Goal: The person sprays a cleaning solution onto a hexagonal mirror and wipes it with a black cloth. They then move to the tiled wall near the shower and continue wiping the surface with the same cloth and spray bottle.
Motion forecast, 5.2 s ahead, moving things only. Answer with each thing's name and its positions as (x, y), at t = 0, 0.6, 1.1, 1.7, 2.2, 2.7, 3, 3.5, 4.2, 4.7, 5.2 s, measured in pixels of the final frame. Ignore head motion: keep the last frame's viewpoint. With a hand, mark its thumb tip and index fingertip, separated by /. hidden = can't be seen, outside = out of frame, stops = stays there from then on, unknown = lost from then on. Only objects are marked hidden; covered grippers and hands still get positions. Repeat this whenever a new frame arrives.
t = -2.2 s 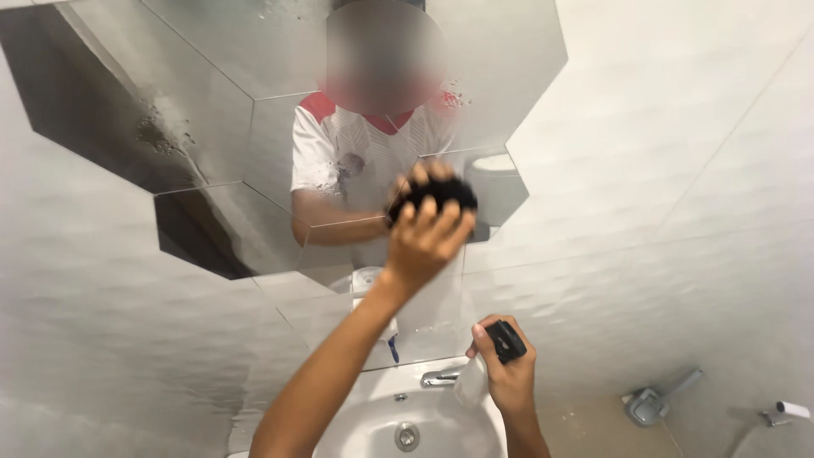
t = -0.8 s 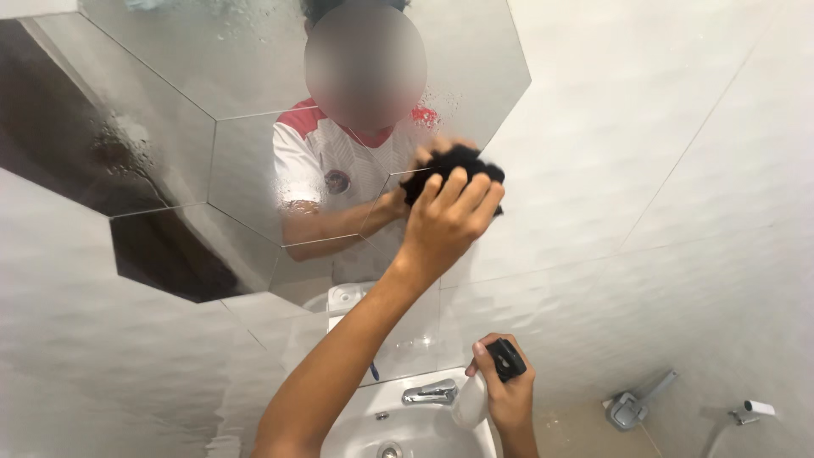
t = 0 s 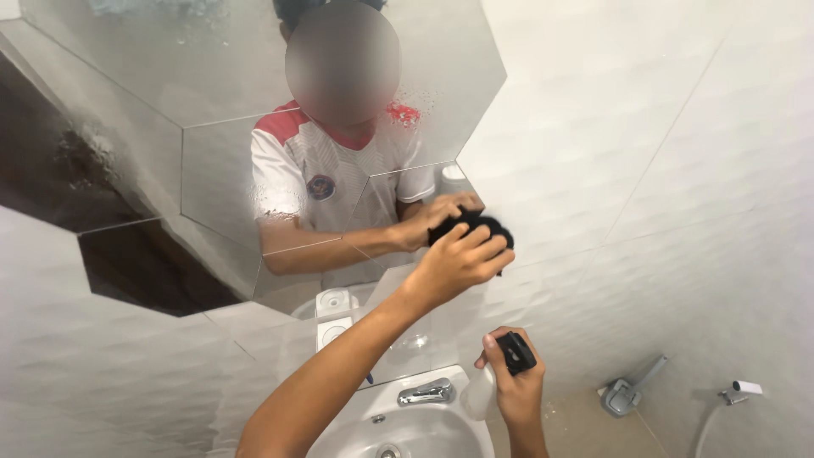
black cloth: (473, 235) (467, 237) (428, 239) (393, 235) (355, 225) (349, 224) (310, 234) (363, 199) (318, 217) (343, 206) (346, 180)
white spray bottle with black trigger: (492, 379) (486, 380) (479, 391) (461, 386) (433, 374) (432, 364) (401, 338) (424, 340) (414, 348) (415, 352) (418, 360)
left hand: (497, 257)/(504, 253) (484, 272)/(496, 262) (447, 266)/(456, 265) (408, 264)/(415, 260) (381, 248)/(386, 244) (380, 250)/(381, 245) (347, 249)/(340, 246) (394, 230)/(398, 218) (347, 227)/(347, 216) (374, 219)/(372, 209) (387, 201)/(381, 192)
right hand: (486, 339)/(488, 341) (482, 340)/(483, 341) (473, 351)/(474, 351) (452, 347)/(453, 348) (424, 331)/(427, 330) (421, 315)/(425, 317) (379, 293)/(388, 293) (411, 286)/(417, 287) (402, 298)/(405, 301) (403, 304)/(406, 306) (407, 314)/(410, 314)

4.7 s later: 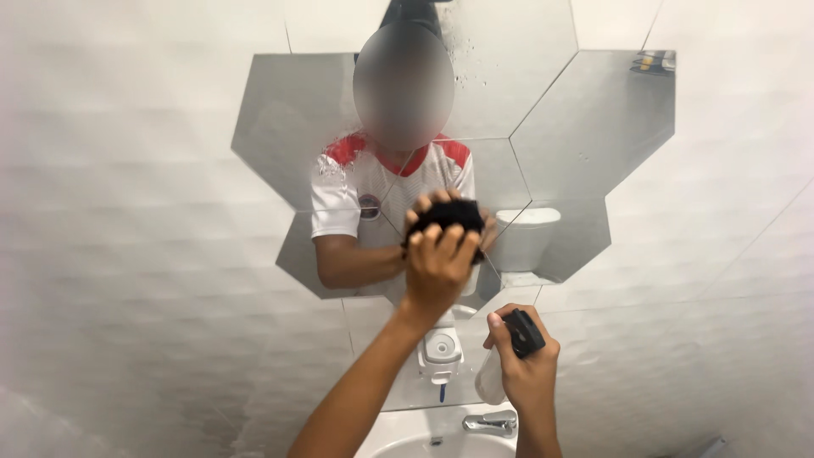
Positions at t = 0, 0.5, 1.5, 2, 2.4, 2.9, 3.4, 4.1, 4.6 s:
black cloth: (446, 225) (455, 202) (482, 173) (442, 235) (350, 203) (333, 192) (241, 118) (258, 40) (281, 52)
white spray bottle with black trigger: (502, 361) (503, 371) (502, 373) (504, 377) (491, 381) (432, 375) (379, 318) (390, 274) (404, 280)
left hand: (470, 239)/(473, 229) (487, 223)/(485, 214) (508, 195)/(515, 190) (471, 251)/(470, 246) (378, 214)/(364, 215) (366, 208)/(357, 202) (290, 131)/(270, 128) (310, 54)/(285, 42) (331, 75)/(309, 54)
right hand: (494, 316)/(493, 319) (494, 326)/(495, 329) (490, 331)/(491, 334) (491, 336)/(492, 338) (478, 338)/(480, 338) (416, 337)/(419, 337) (357, 273)/(364, 266) (368, 253)/(374, 252) (382, 256)/(388, 256)

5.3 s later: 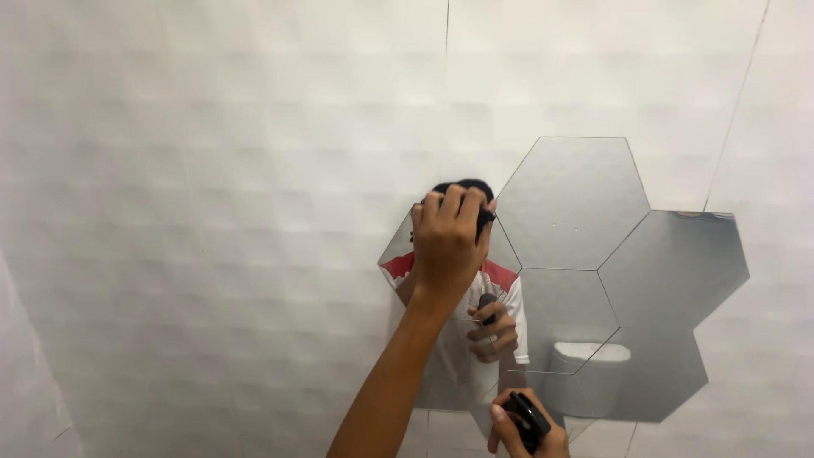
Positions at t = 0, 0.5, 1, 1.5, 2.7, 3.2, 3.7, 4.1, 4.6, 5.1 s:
black cloth: (458, 201) (469, 271) (482, 300) (479, 255) (498, 281) (553, 299) (566, 286) (603, 220) (596, 211) (593, 268)
white spray bottle with black trigger: (518, 431) (523, 428) (532, 430) (546, 406) (598, 403) (616, 432) (626, 425) (626, 427) (634, 412) (644, 418)
left hand: (490, 212)/(478, 203) (496, 294)/(492, 273) (528, 326)/(508, 306) (509, 277)/(502, 261) (527, 298)/(519, 287) (583, 316)/(587, 308) (600, 300)/(598, 289) (635, 237)/(630, 227) (619, 234)/(621, 220) (623, 294)/(628, 279)
right hand: (495, 404)/(500, 403) (503, 402)/(504, 398) (511, 404)/(511, 405) (534, 370)/(534, 371) (585, 333)/(581, 336) (612, 361)/(610, 369) (618, 358)/(614, 365) (615, 361)/(611, 365) (628, 346)/(621, 355) (638, 351)/(631, 358)

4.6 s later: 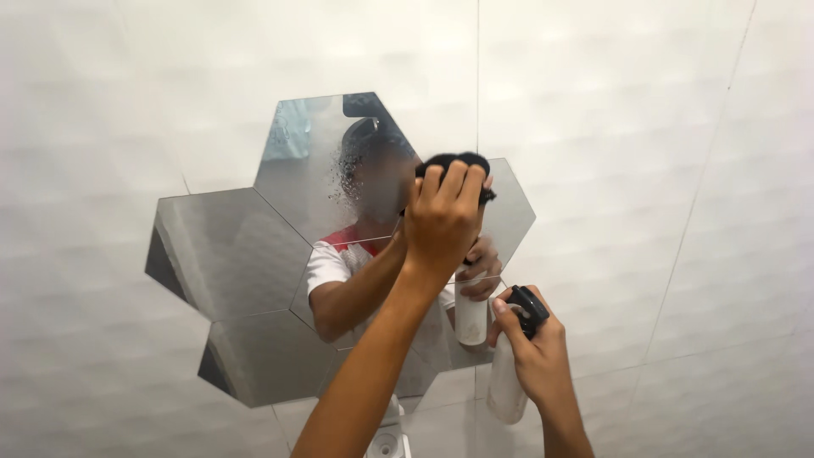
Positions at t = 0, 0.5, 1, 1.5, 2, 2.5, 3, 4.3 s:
black cloth: (453, 177) (461, 232) (468, 263) (491, 180) (500, 199) (506, 275) (448, 199) (357, 198)
white spray bottle with black trigger: (511, 359) (521, 362) (528, 358) (533, 374) (533, 375) (539, 395) (535, 403) (486, 411)
left hand: (476, 195)/(475, 182) (490, 251)/(491, 237) (495, 275)/(498, 276) (518, 189)/(527, 173) (525, 212)/(534, 201) (531, 287)/(535, 283) (470, 214)/(474, 199) (390, 202)/(379, 199)
right hand: (498, 299)/(496, 308) (508, 302)/(506, 309) (518, 300)/(516, 306) (518, 315)/(517, 322) (520, 319)/(518, 326) (521, 338)/(520, 346) (523, 345)/(523, 351) (482, 360)/(478, 354)

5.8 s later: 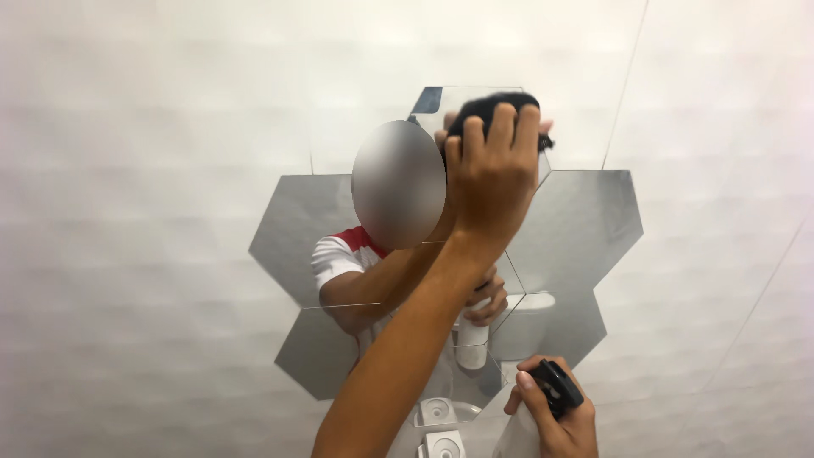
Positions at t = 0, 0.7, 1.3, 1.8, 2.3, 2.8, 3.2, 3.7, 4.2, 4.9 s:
black cloth: (499, 122) (497, 135) (461, 115) (537, 75) (478, 73) (368, 177) (401, 210) (621, 193) (503, 255) (458, 292)
white spray bottle with black trigger: (530, 415) (537, 305) (530, 283) (532, 270) (526, 280) (547, 334) (532, 355) (631, 404) (640, 451) outside
left hand: (538, 121)/(528, 116) (521, 168)/(522, 139) (505, 129)/(490, 114) (554, 102)/(568, 76) (518, 95)/(507, 74) (405, 183)/(388, 184) (435, 231)/(427, 214) (654, 199)/(656, 203) (539, 270)/(537, 265) (492, 306)/(487, 301)
right hand: (523, 377)/(520, 373) (540, 231)/(530, 229) (538, 207)/(525, 205) (552, 193)/(538, 190) (536, 205)/(522, 203) (557, 266)/(548, 261) (533, 291)/(523, 289) (643, 348)/(633, 338) (647, 387)/(640, 381) (609, 403)/(601, 396)

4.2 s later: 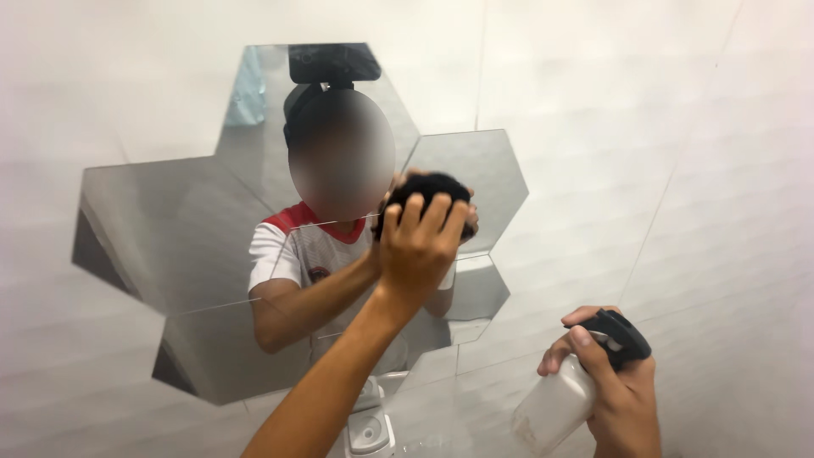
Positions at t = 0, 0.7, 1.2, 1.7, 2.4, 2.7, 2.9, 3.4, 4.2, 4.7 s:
black cloth: (427, 204) (378, 251) (368, 299) (401, 298) (256, 263) (362, 252) (371, 169) (311, 316) (368, 322) (404, 355)
white spray bottle with black trigger: (567, 391) (533, 408) (527, 421) (454, 423) (456, 437) (437, 437) (426, 444) outside outside outside
left hand: (468, 216)/(465, 212) (417, 263)/(411, 258) (402, 322)/(404, 316) (431, 314)/(429, 319) (300, 274)/(285, 273) (399, 265)/(399, 263) (397, 185)/(400, 170) (355, 316)/(338, 315) (413, 332)/(400, 332) (446, 367)/(435, 362)
right hand: (574, 328)/(568, 321) (538, 348)/(531, 341) (532, 359)/(525, 351) (445, 367)/(438, 357) (445, 382)/(439, 379) (428, 382)/(421, 377) (413, 388)/(408, 385) (442, 407)/(437, 406) (462, 429)/(458, 429) (498, 451)/(493, 442)

